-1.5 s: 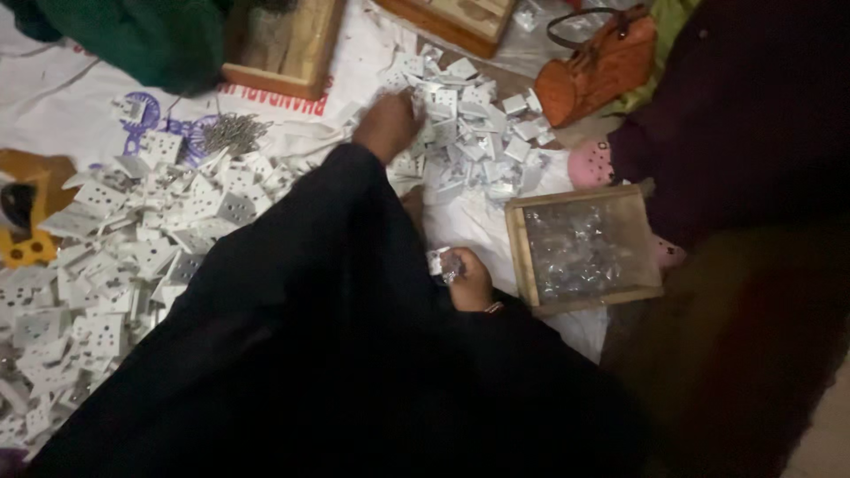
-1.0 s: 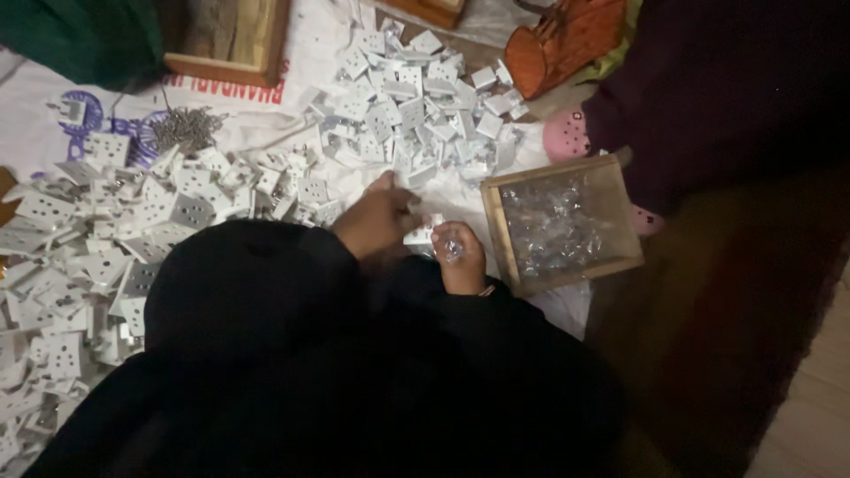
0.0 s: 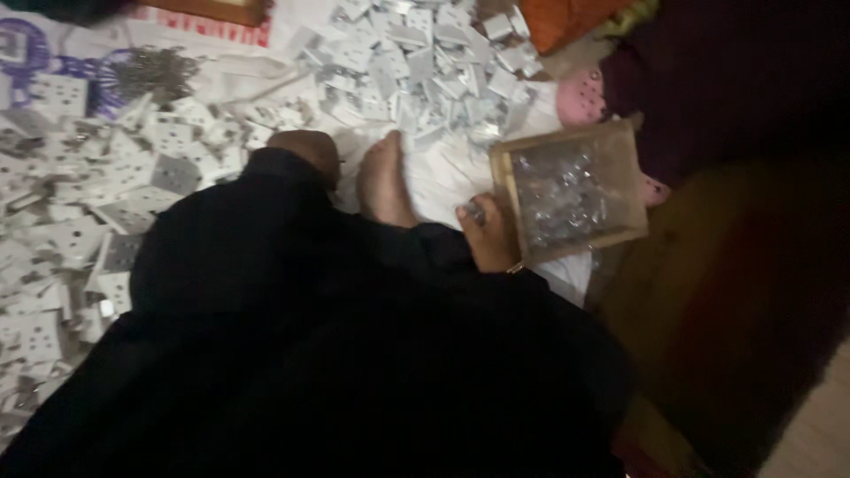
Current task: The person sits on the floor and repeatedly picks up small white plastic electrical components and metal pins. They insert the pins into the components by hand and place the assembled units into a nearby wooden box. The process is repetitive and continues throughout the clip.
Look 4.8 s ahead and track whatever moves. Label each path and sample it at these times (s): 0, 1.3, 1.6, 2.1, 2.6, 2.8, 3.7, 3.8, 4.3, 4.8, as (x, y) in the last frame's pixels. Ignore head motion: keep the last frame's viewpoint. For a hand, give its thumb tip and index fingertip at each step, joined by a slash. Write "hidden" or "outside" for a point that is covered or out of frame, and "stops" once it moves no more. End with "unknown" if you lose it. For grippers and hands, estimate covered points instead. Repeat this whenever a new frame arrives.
white plastic socket: hidden hidden hidden hidden (427, 135) (440, 124) (466, 190) (474, 199) (475, 208) (482, 217)
left hand: (330, 172)/(324, 167) (374, 163)/(364, 162) (376, 153)/(370, 155) (394, 155)/(394, 155) (401, 158)/(401, 156) (405, 152)/(407, 137) (445, 176)/(453, 177) (438, 186)/(444, 184) (464, 235)/(440, 207) (463, 243)/(444, 230)
right hand: (461, 211)/(471, 205) (558, 170)/(567, 158) (558, 165)/(574, 153) (482, 140)/(493, 126) (443, 145)/(436, 131) (457, 130)/(465, 118) (474, 190)/(477, 176) (491, 185)/(487, 179) (496, 191)/(487, 193) (502, 186)/(471, 193)

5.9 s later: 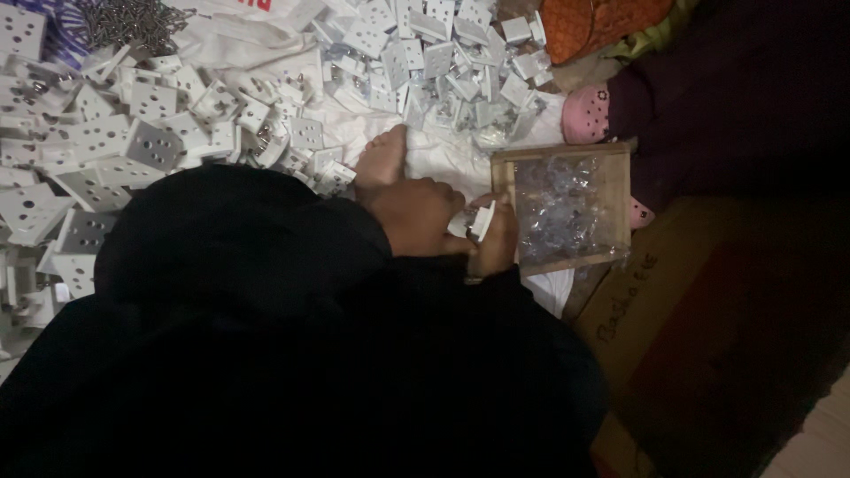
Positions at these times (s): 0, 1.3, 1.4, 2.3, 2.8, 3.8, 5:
white plastic socket: (475, 222) (471, 218) (470, 218) (465, 217) (472, 219) (455, 225) (455, 200)
thin metal pin tool: hidden hidden hidden hidden hidden (454, 222) (446, 173)
left hand: (469, 253)/(453, 215) (469, 242)/(448, 224) (470, 243)/(449, 227) (455, 251)/(441, 244) (449, 264)/(437, 256) (441, 228)/(450, 216) (447, 199)/(449, 182)
right hand: (505, 200)/(478, 207) (498, 203)/(461, 210) (499, 203)/(458, 207) (486, 196)/(453, 207) (500, 194)/(469, 204) (473, 197)/(438, 192) (472, 192)/(469, 179)

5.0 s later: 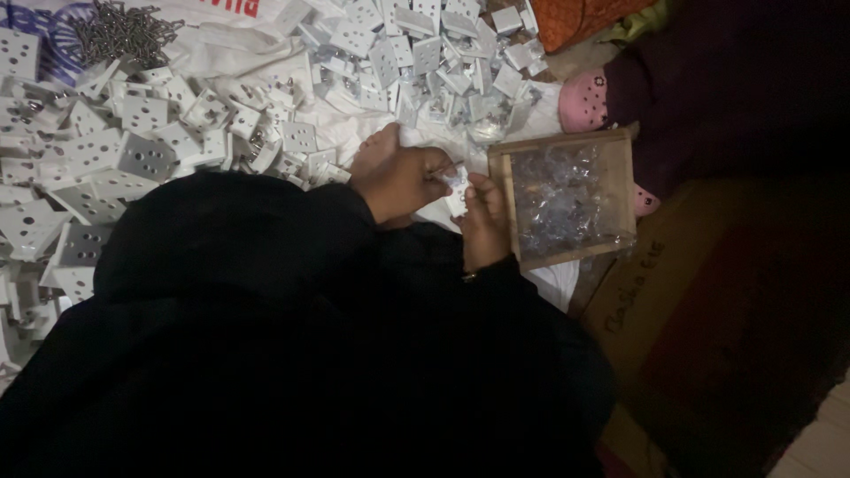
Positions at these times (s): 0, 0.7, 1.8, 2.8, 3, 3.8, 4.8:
white plastic socket: (457, 197) (449, 207) (457, 199) (435, 207) (447, 206) (468, 200) hidden
thin metal pin tool: (445, 170) (431, 148) (446, 162) (435, 165) (434, 161) (437, 166) (320, 64)
left hand: (447, 195)/(449, 179) (430, 172)/(430, 166) (454, 182)/(440, 191) (438, 186)/(431, 177) (432, 178)/(424, 170) (452, 184)/(448, 161) (333, 94)/(318, 78)
right hand: (473, 187)/(470, 174) (451, 206)/(445, 190) (467, 198)/(462, 178) (428, 222)/(432, 190) (445, 214)/(452, 192) (456, 203)/(475, 180) (443, 214)/(434, 205)

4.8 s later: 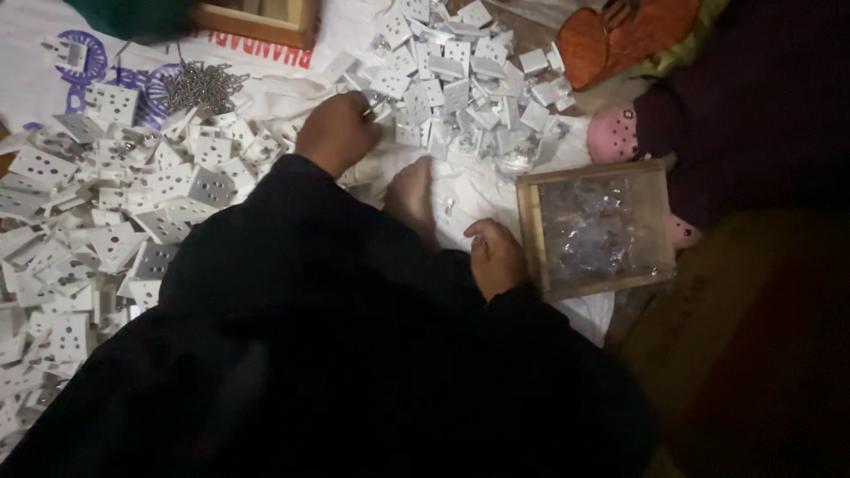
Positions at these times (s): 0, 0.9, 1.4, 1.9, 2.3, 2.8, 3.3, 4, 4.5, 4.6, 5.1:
white plastic socket: hidden hidden hidden hidden (462, 239) (489, 232) (493, 240) (492, 240) (498, 246) (496, 245) (497, 239)
thin metal pin tool: (371, 110) hidden hidden (392, 101) (465, 204) hidden hidden hidden hidden hidden hidden
left hand: (380, 134)/(369, 122) (361, 183)/(353, 173) (397, 144)/(398, 133) (397, 110)/(391, 112) (465, 222)/(458, 213) (478, 243)/(466, 216) (478, 269)/(463, 218) (481, 274)/(458, 247) (487, 278)/(466, 267) (488, 273)/(463, 263) (482, 266)/(456, 262)
right hand: (478, 241)/(469, 233) (475, 229)/(474, 228) (479, 243)/(462, 225) (482, 234)/(470, 222) (472, 230)/(468, 209) (509, 218)/(500, 212) (507, 221)/(497, 216) (504, 223)/(497, 222) (524, 218)/(489, 222) (522, 218)/(491, 222) (519, 222)/(505, 218)

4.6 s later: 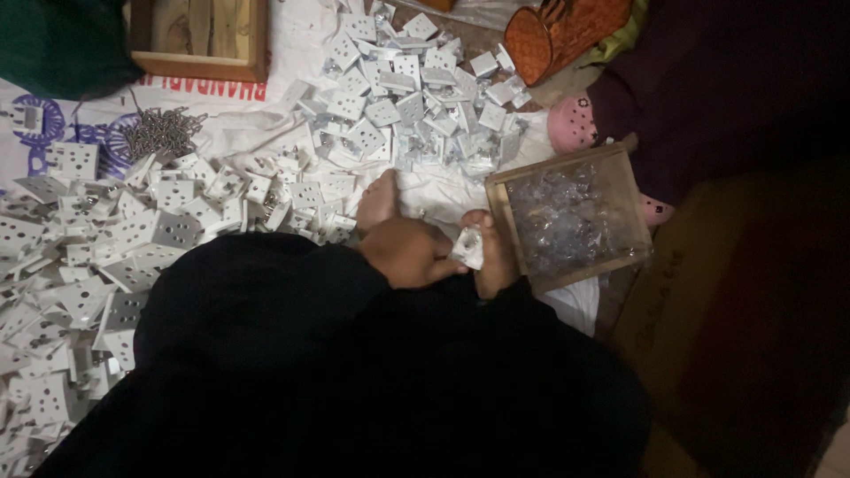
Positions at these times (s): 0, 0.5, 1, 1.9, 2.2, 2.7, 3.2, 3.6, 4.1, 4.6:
white plastic socket: (467, 248) (468, 243) (471, 237) (457, 243) (453, 246) (456, 243) (447, 245) (451, 240) (449, 246) (450, 251)
left hand: (461, 278)/(437, 271) (456, 271)/(432, 271) (460, 253)/(436, 271) (461, 278)/(435, 243) (462, 279)/(437, 234) (460, 275)/(431, 266) (450, 227)/(430, 245) (451, 247)/(435, 243) (451, 256)/(429, 254) (448, 255)/(431, 264)
right hand: (489, 219)/(461, 227) (486, 222)/(473, 221) (481, 226)/(476, 218) (486, 222)/(460, 227) (473, 221)/(454, 230) (471, 221)/(453, 231) (454, 240)/(441, 222) (463, 234)/(455, 219) (459, 235)/(440, 230) (459, 225)/(427, 240)

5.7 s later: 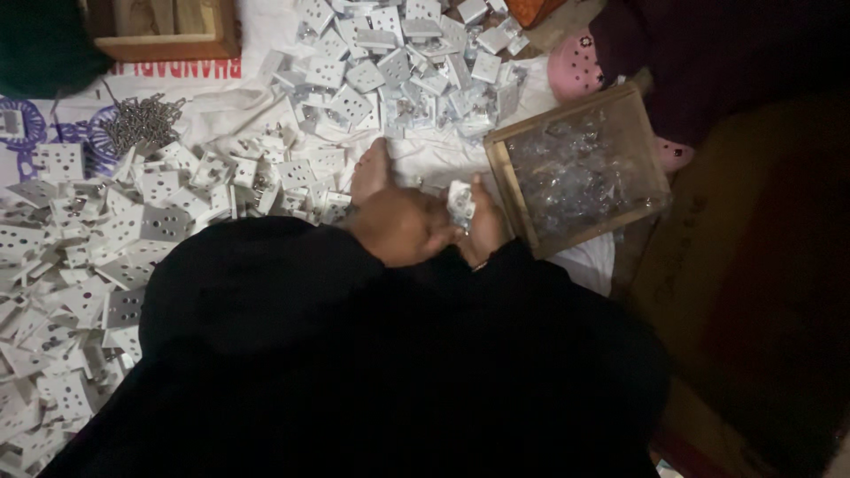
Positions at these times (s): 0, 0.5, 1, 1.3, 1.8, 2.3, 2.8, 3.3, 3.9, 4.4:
white plastic socket: (461, 203) (473, 196) (464, 202) (470, 200) (410, 203) (410, 224) (412, 231) (405, 240) (414, 245) (409, 238)
thin metal pin tool: hidden hidden hidden (417, 171) (396, 174) (389, 212) (395, 217) (397, 223) (398, 231) (384, 224)
left hand: (453, 236)/(445, 239) (456, 241)/(444, 227) (441, 199)/(437, 198) (413, 189)/(408, 180) (415, 181)/(413, 172) (403, 226)/(404, 212) (403, 232)/(400, 226) (389, 235)/(386, 228) (404, 246)/(394, 234) (398, 227)/(388, 224)
right hand: (480, 176)/(446, 192) (505, 168)/(463, 186) (481, 177)/(461, 183) (489, 174)/(465, 183) (398, 209)/(400, 185) (398, 231)/(395, 209) (400, 234)/(398, 219) (396, 247)/(397, 229) (400, 248)/(396, 231) (401, 243)/(405, 229)

